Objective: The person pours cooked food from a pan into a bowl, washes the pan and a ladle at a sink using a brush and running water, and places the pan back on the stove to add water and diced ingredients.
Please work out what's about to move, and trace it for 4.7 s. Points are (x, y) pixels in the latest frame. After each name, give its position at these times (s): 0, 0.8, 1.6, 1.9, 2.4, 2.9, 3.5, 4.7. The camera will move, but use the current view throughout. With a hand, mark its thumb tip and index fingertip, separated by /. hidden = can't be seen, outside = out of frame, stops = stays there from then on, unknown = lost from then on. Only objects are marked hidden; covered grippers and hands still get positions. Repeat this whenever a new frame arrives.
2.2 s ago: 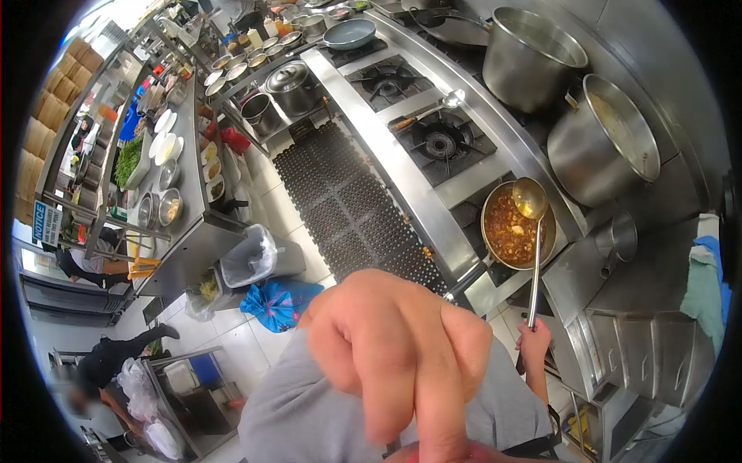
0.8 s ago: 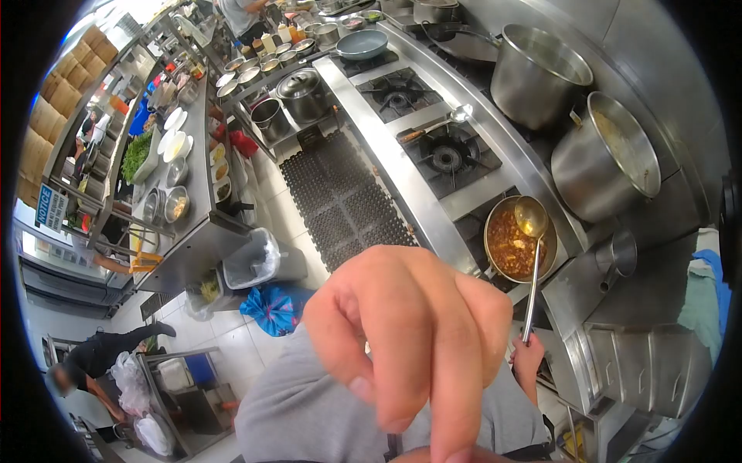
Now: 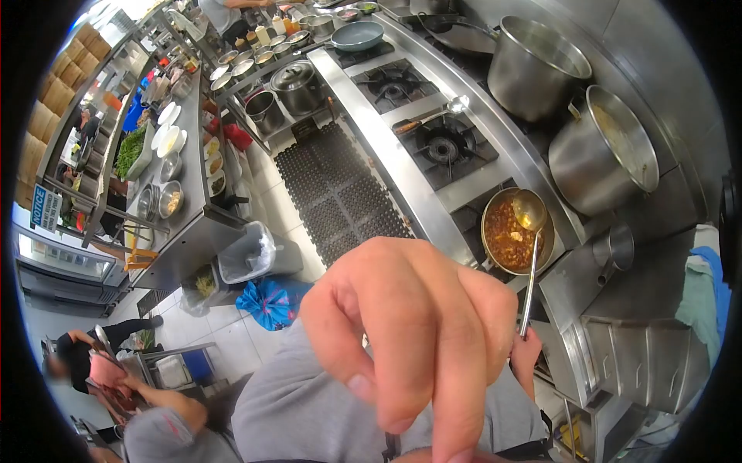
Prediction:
steel frying pan with black handle: (516, 231) (516, 231) (516, 231) (525, 240) (533, 257) (461, 268) (242, 212) (177, 95)
long steel ladle: (534, 259) (535, 263) (537, 266) (538, 280) (521, 264) (494, 262) (287, 191) (198, 68)
left hand: (362, 396)/(384, 425) (364, 405)/(385, 438) (511, 235)/(512, 232) (469, 288)/(459, 267) (480, 293)/(472, 293) (421, 322)/(415, 323) (291, 280)/(289, 279) (215, 133)/(216, 140)
right hand: (513, 334)/(516, 332) (514, 336)/(517, 335) (516, 339)/(517, 340) (520, 342)/(525, 341) (523, 335)/(534, 312) (532, 329)/(531, 306) (356, 219)/(332, 199) (228, 57)/(223, 56)

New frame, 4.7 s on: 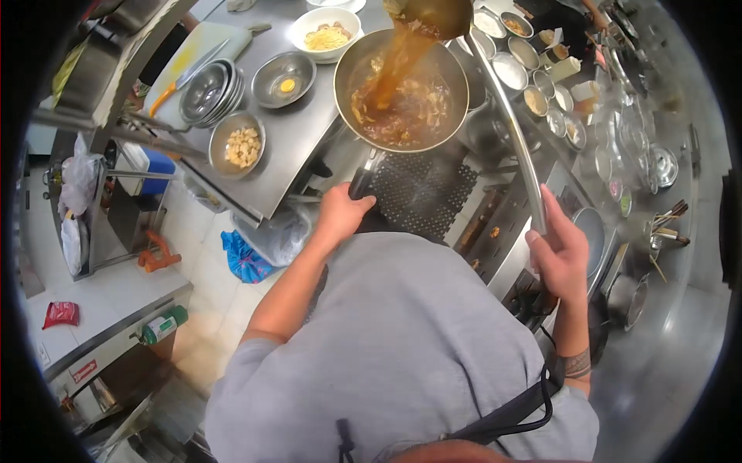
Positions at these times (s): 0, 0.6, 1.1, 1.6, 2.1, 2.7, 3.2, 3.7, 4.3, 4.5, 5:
steel frying pan with black handle: (401, 91) (406, 29) (331, 1) (278, 1) outside outside outside outside (339, 24) (408, 69) (507, 306)
long steel ladle: (499, 98) (473, 50) outside outside outside outside outside (362, 3) (367, 69) (417, 115) (466, 319)
left hand: (370, 201)/(361, 199) (398, 143)/(385, 148) (354, 106)/(350, 120) (302, 88)/(296, 103) (317, 69)/(309, 82) (330, 65)/(324, 75) (332, 72)/(324, 83) (328, 79)/(322, 95) (338, 145)/(331, 152) (356, 193)/(349, 196) (402, 311)/(393, 301)
right hand: (530, 239)/(538, 191) (535, 127)/(527, 91) (475, 43)/(457, 18) (424, 18)/outside (427, 2)/outside (447, 13)/outside (454, 1)/outside (447, 17)/(424, 3) (412, 133)/(412, 126) (449, 199)/(451, 192) (418, 377)/(423, 375)

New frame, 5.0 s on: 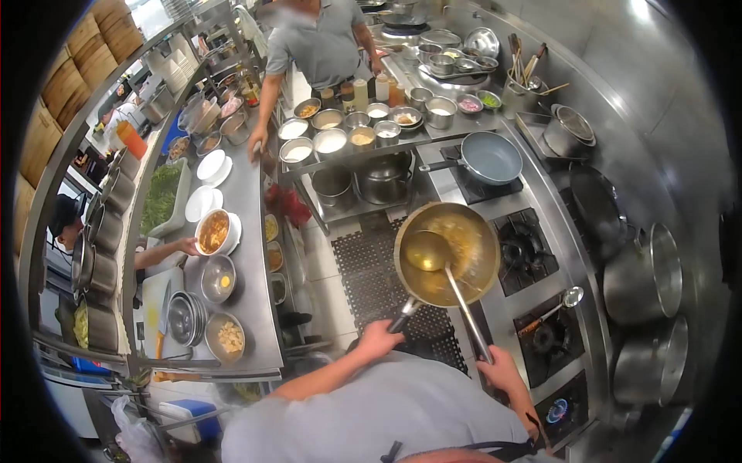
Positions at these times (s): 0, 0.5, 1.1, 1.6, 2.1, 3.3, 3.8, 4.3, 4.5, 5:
steel frying pan with black handle: (446, 255) (478, 327) (451, 315) (450, 317) (509, 373) outside outside outside outside hidden
long steel ladle: (458, 295) (474, 362) (455, 352) (446, 360) (489, 396) outside outside hidden hidden hidden
left hand: (403, 337)/(395, 337) (409, 372)/(407, 368) (395, 371)/(392, 368) (387, 370)/(386, 366) (427, 393)/(424, 388) outside outside outside outside outside
right hand: (477, 364)/(482, 360) (451, 426)/(456, 422) (448, 424)/(452, 420) (436, 423)/(439, 422) (449, 451)/(453, 450) outside unknown

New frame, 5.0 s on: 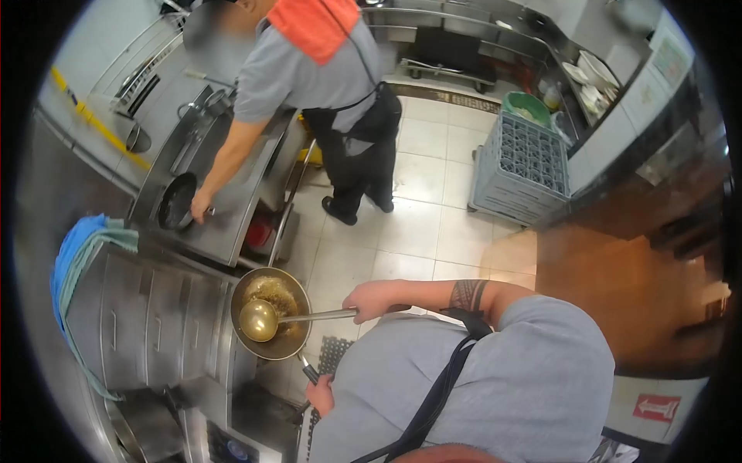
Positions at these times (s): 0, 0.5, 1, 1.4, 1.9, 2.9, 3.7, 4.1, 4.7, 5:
steel frying pan with black handle: (271, 314) (272, 298) (250, 271) (227, 247) (227, 245) (199, 220) (191, 169) (240, 163) stops
long steel ladle: (307, 317) (311, 303) (274, 280) (232, 250) (234, 228) (208, 215) (199, 162) (223, 120) (234, 124) (232, 127)
left hand: (327, 375)/(327, 379) (322, 366)/(322, 369) (295, 341)/(294, 348) (257, 303)/(257, 307) (257, 285)/(260, 290) (237, 242)/(242, 253) (206, 199)/(205, 207) (245, 169)/(244, 174) (203, 130)/(195, 132) (205, 141)/(204, 134)
right hand: (361, 320)/(358, 312) (370, 315)/(359, 300) (335, 281)/(331, 275) (275, 249)/(277, 244) (275, 212)/(280, 205) (257, 196)/(256, 197) (231, 174)/(232, 175) (238, 124)/(241, 126) stops

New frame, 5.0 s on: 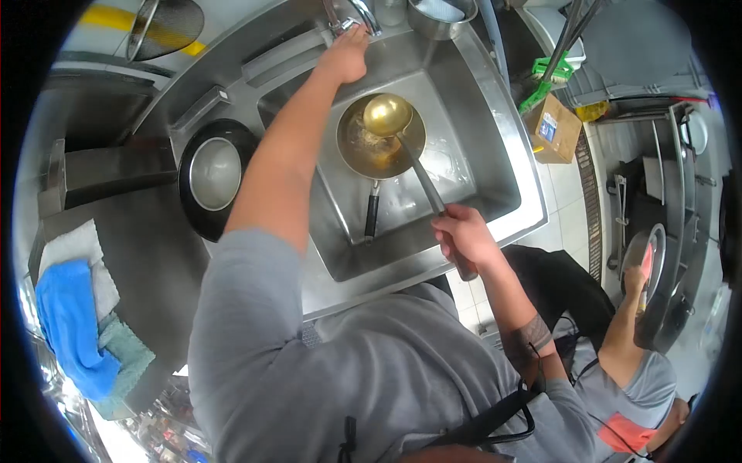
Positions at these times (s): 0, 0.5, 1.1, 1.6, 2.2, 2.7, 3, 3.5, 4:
long steel ladle: (417, 169) (404, 187) (430, 177) (448, 133) (449, 129) (450, 125) (454, 120) (434, 115) (429, 129)
left hand: (355, 56)/(367, 34) (348, 188)/(348, 167) (352, 210)/(352, 188) (406, 91)/(377, 77) (395, 92)/(388, 86) (372, 79)/(373, 76) (411, 76)/(404, 62) (391, 76)/(351, 72) (391, 88)/(399, 88)
right hand: (436, 221)/(438, 225) (412, 220)/(417, 223) (479, 233)/(480, 218) (520, 182)/(515, 172) (534, 162)/(526, 153) (538, 152)/(531, 145) (530, 162)/(524, 155) (504, 166)/(500, 158) (467, 192)/(469, 184)

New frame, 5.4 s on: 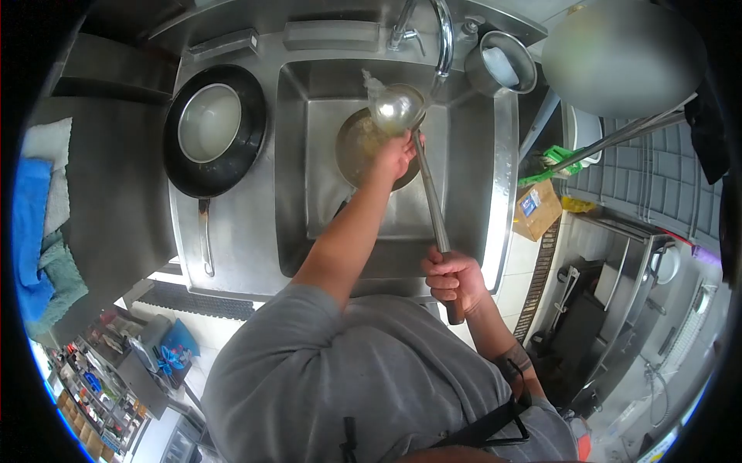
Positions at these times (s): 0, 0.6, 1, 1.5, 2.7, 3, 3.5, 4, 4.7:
long steel ladle: (425, 179) (438, 186) (452, 192) (443, 192) (434, 192) (451, 178) (468, 157) (426, 156) (449, 155)
left hand: (408, 131)/(413, 129) (415, 132)/(419, 131) (403, 109)/(392, 110) (390, 106)/(392, 104) (376, 99)/(383, 109) (397, 93)/(402, 93) (422, 93)/(419, 87) (403, 92)/(421, 91) (407, 82)/(400, 92)
right hand: (438, 266)/(444, 259) (443, 272)/(450, 265) (465, 283)/(472, 275) (478, 264)/(462, 260) (462, 265)/(461, 250) (479, 251)/(483, 223) (484, 246)/(489, 222) (452, 240)/(462, 223) (482, 243)/(485, 228)

